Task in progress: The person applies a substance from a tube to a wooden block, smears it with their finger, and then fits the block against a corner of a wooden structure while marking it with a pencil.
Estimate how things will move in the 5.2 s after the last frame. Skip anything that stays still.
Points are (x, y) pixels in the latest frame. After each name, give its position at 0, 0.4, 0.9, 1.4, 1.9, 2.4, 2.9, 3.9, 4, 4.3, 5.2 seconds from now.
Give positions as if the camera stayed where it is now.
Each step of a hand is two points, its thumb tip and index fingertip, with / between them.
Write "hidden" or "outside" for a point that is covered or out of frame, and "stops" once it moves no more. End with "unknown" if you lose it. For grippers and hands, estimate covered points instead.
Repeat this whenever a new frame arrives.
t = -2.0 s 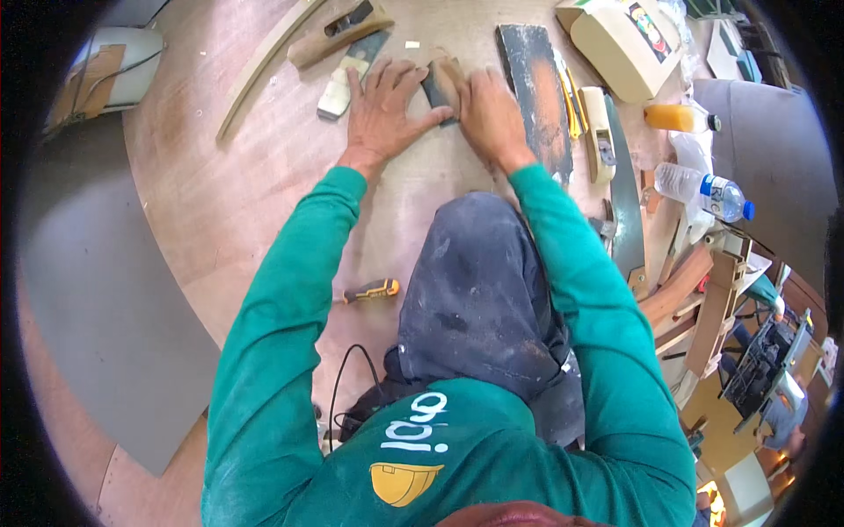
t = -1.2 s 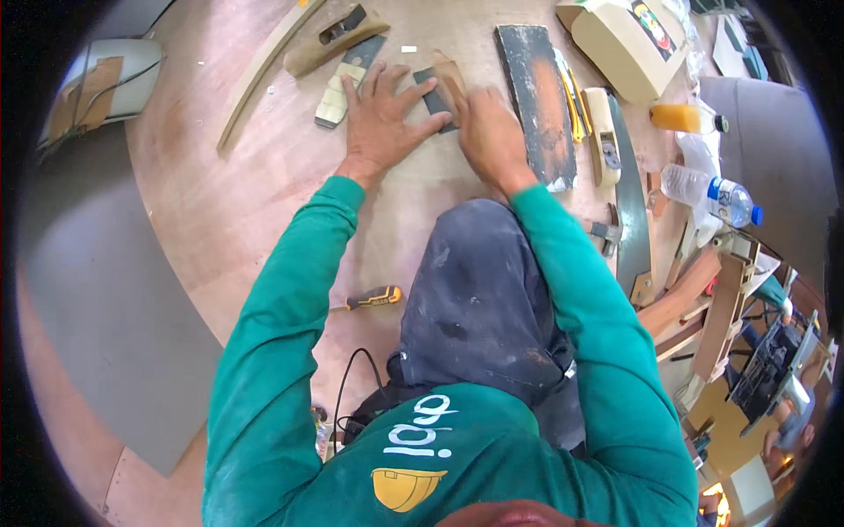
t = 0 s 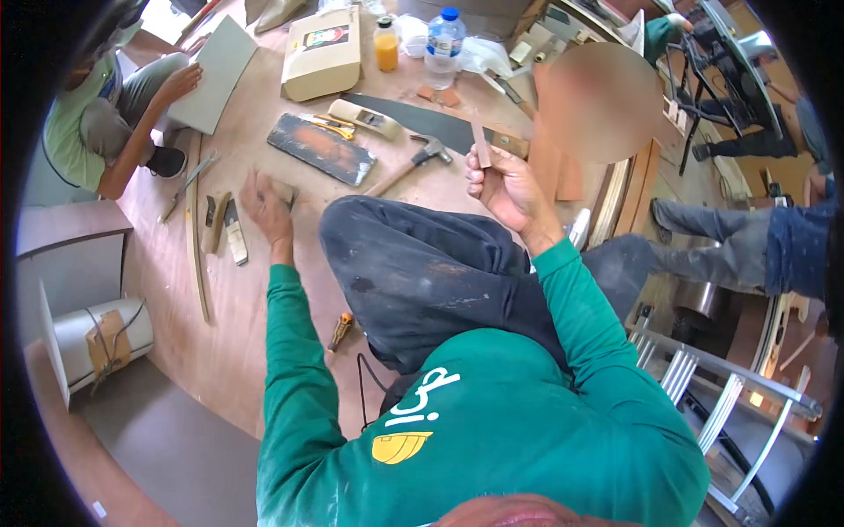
small thin wood strip: (481, 145) (535, 170) (541, 179) (526, 204) (547, 184) (610, 173) (529, 231) (521, 236) (522, 236) (515, 225) (462, 215)
flat reddish wooden block: (546, 161) (546, 161) (546, 161) (546, 161) (534, 165) (560, 184) (509, 243) (489, 225) (490, 226) (500, 222) (495, 190)
left hand: (264, 176)/(256, 167) (523, 149)/(503, 119) (526, 163)/(533, 159) (482, 155)/(486, 158) (541, 135)/(518, 119) (561, 185)/(567, 164) (505, 248)/(506, 230) (523, 255)/(520, 225) (524, 255)/(520, 225) (506, 231)/(503, 209) (451, 216)/(439, 194)
right hand: (491, 144)/(475, 152) (541, 168)/(529, 176) (557, 188)/(544, 194) (531, 210)/(530, 220) (553, 189)/(547, 196) (613, 184)/(607, 179) (540, 242)/(544, 230) (528, 251)/(531, 239) (529, 251)/(532, 239) (517, 242)/(522, 221) (483, 242)/(498, 219)

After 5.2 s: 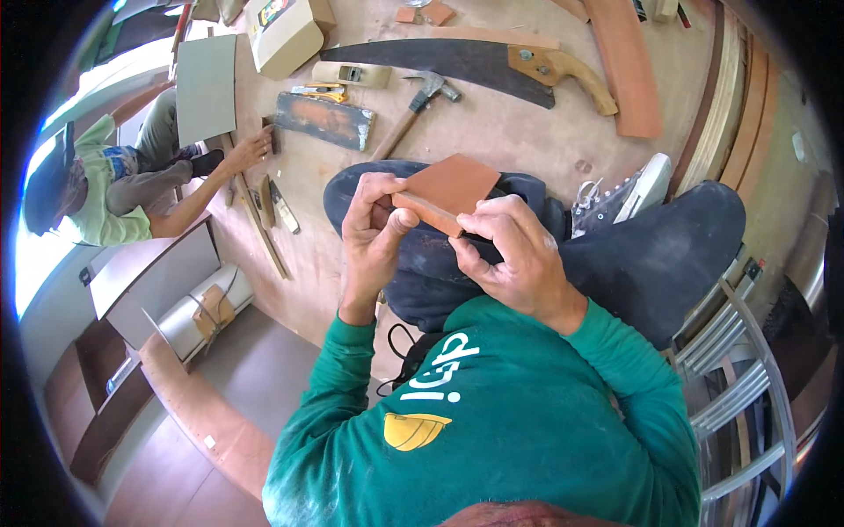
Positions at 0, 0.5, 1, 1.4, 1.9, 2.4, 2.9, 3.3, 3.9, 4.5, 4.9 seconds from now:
small thin wood strip: (427, 213) (424, 222) (436, 210) (446, 204) (530, 170) (552, 114) (544, 113) (536, 113) (541, 90) (557, 138) (557, 138)
flat reddish wooden block: (448, 187) (449, 186) (446, 187) (448, 186) (497, 152) (530, 119) (521, 111) (516, 109) (471, 138) (468, 153) (467, 162)
left hand: (416, 214)/(403, 183) (415, 225)/(401, 187) (427, 212)/(402, 178) (436, 206)/(411, 171) (499, 167)/(480, 133) (521, 105)/(504, 94) (517, 106)/(488, 80) (512, 111)/(485, 85) (434, 102)/(444, 97) (426, 147)/(446, 135) (415, 158)/(444, 141)
right hand: (460, 243)/(470, 219) (455, 242)/(464, 222) (460, 233)/(470, 219) (467, 228)/(481, 212) (527, 196)/(546, 188) (549, 142)/(565, 140) (557, 149)/(567, 135) (548, 144)/(561, 135) (553, 122)/(558, 121) outside unknown

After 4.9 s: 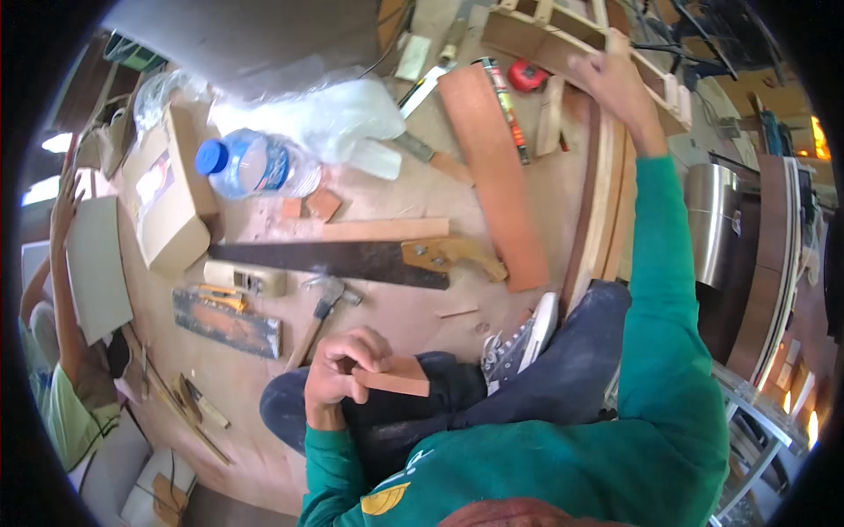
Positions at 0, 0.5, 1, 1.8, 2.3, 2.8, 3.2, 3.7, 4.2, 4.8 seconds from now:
flat reddish wooden block: (393, 375) (398, 344) (386, 308) (374, 300) stops
adhesive tube: (506, 109) (502, 109) (523, 280) (245, 403) (237, 455) (202, 368) (235, 346) (314, 352) (341, 393) (310, 415)
claw hammer with wooden handle: (314, 325) (314, 325) (314, 325) (314, 325) (305, 337) (303, 409) (391, 472) (416, 462) (447, 433) (454, 425)
left hand: (361, 405)/(374, 372) (375, 342)/(378, 327) (387, 280)/(354, 240) (190, 412)/(198, 369) (191, 468)/(188, 438) (171, 388)/(176, 372) (178, 363)/(194, 343) (256, 347)/(281, 325) (281, 352)/(298, 351) (275, 360)/(290, 359)
right hand: (578, 63)/(591, 74) (488, 105)/(504, 101) (497, 326)/(508, 254) (545, 178)/(549, 160) (328, 309)/(317, 306) (382, 410)/(344, 380) (459, 483)/(431, 450) (445, 479)/(430, 420) (472, 445)/(464, 407) (475, 452)/(481, 396)

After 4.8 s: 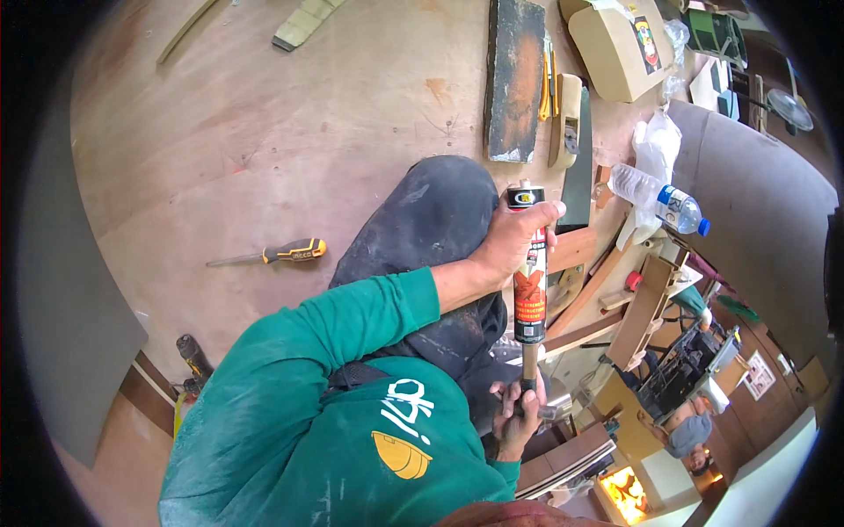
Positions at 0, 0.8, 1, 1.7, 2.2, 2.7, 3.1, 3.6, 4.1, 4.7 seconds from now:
adhesive tube: (529, 263) (529, 264) (530, 263) (531, 260) (531, 261) (532, 258) (526, 254) (592, 213) (631, 267) (547, 310)
claw hammer with wooden handle: (530, 365) (531, 363) (532, 363) (534, 362) (533, 361) (534, 359) (523, 351) (532, 356) (574, 332) (619, 448)
left hand: (561, 207)/(551, 216) (561, 205)/(552, 214) (561, 203)/(552, 214) (562, 200)/(554, 212) (561, 200)/(553, 215) (563, 197)/(552, 208) (555, 192)/(545, 203) (664, 177)/(644, 166) (613, 285)/(646, 260) (533, 336)/(560, 297)
right hand: (534, 392)/(528, 360) (536, 391)/(529, 359) (537, 393)/(530, 360) (538, 393)/(533, 359) (538, 391)/(533, 359) (539, 388)/(534, 355) (524, 381)/(525, 347) (538, 417)/(532, 379) (559, 322)/(588, 321) (549, 355)/(582, 317)

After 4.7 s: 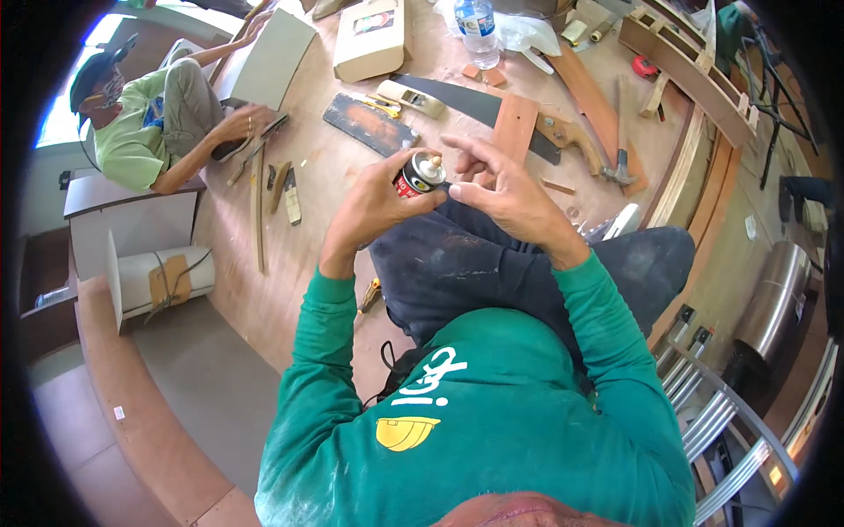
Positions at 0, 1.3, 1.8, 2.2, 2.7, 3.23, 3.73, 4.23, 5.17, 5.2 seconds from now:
flat reddish wooden block: (513, 132) (513, 132) (513, 132) (513, 132) (513, 132) (513, 132) (513, 132) (514, 148) (488, 168) (489, 168)
adhesive tube: (417, 175) (364, 177) (338, 165) (344, 170) (353, 176) (345, 156) (392, 142) (376, 153) stops
left hand: (441, 195)/(432, 159) (401, 182)/(399, 140) (385, 172)/(420, 125) (397, 170)/(419, 120) (403, 174)/(429, 131) (392, 153)/(379, 105) (406, 160)/(402, 119) (537, 148)/(492, 98) (508, 205)/(510, 138) (509, 207)/(512, 139)
right hand: (460, 190)/(448, 146) (467, 178)/(452, 161) (458, 178)/(427, 163) (438, 180)/(430, 159) (441, 172)/(436, 165) (560, 147)/(518, 130) (648, 180)/(618, 156) (657, 186)/(627, 158) (512, 174)/(495, 140) (511, 173)/(495, 140)

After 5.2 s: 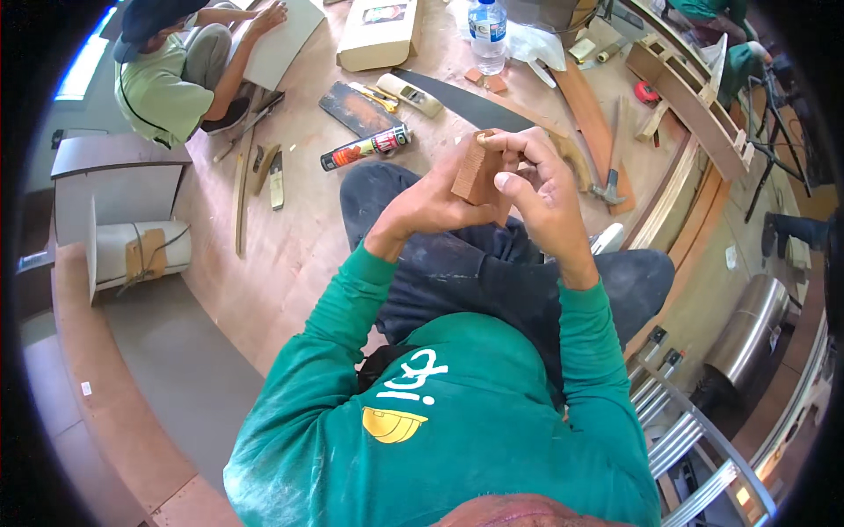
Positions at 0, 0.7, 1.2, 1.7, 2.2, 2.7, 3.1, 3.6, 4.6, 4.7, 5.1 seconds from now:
flat reddish wooden block: (480, 174) (470, 179) (488, 183) (490, 186) (488, 190) (484, 187) (488, 188) (485, 189) (480, 149) (477, 148) (470, 169)
left hand: (496, 215)/(505, 148) (491, 215)/(504, 134) (500, 222)/(515, 143) (497, 226)/(517, 146) (498, 227)/(519, 144) (495, 228)/(511, 146) (491, 225)/(513, 145) (495, 225)/(514, 143) (481, 160)/(473, 110) (467, 139)/(466, 113) (462, 165)/(452, 161)
right hand: (503, 181)/(490, 146) (514, 199)/(501, 153) (516, 202)/(506, 146) (529, 202)/(520, 155) (512, 221)/(496, 177) (515, 224)/(498, 186) (523, 192)/(513, 151) (520, 201)/(505, 159) (578, 184)/(578, 150) (597, 175)/(602, 147) (577, 179)/(588, 154)

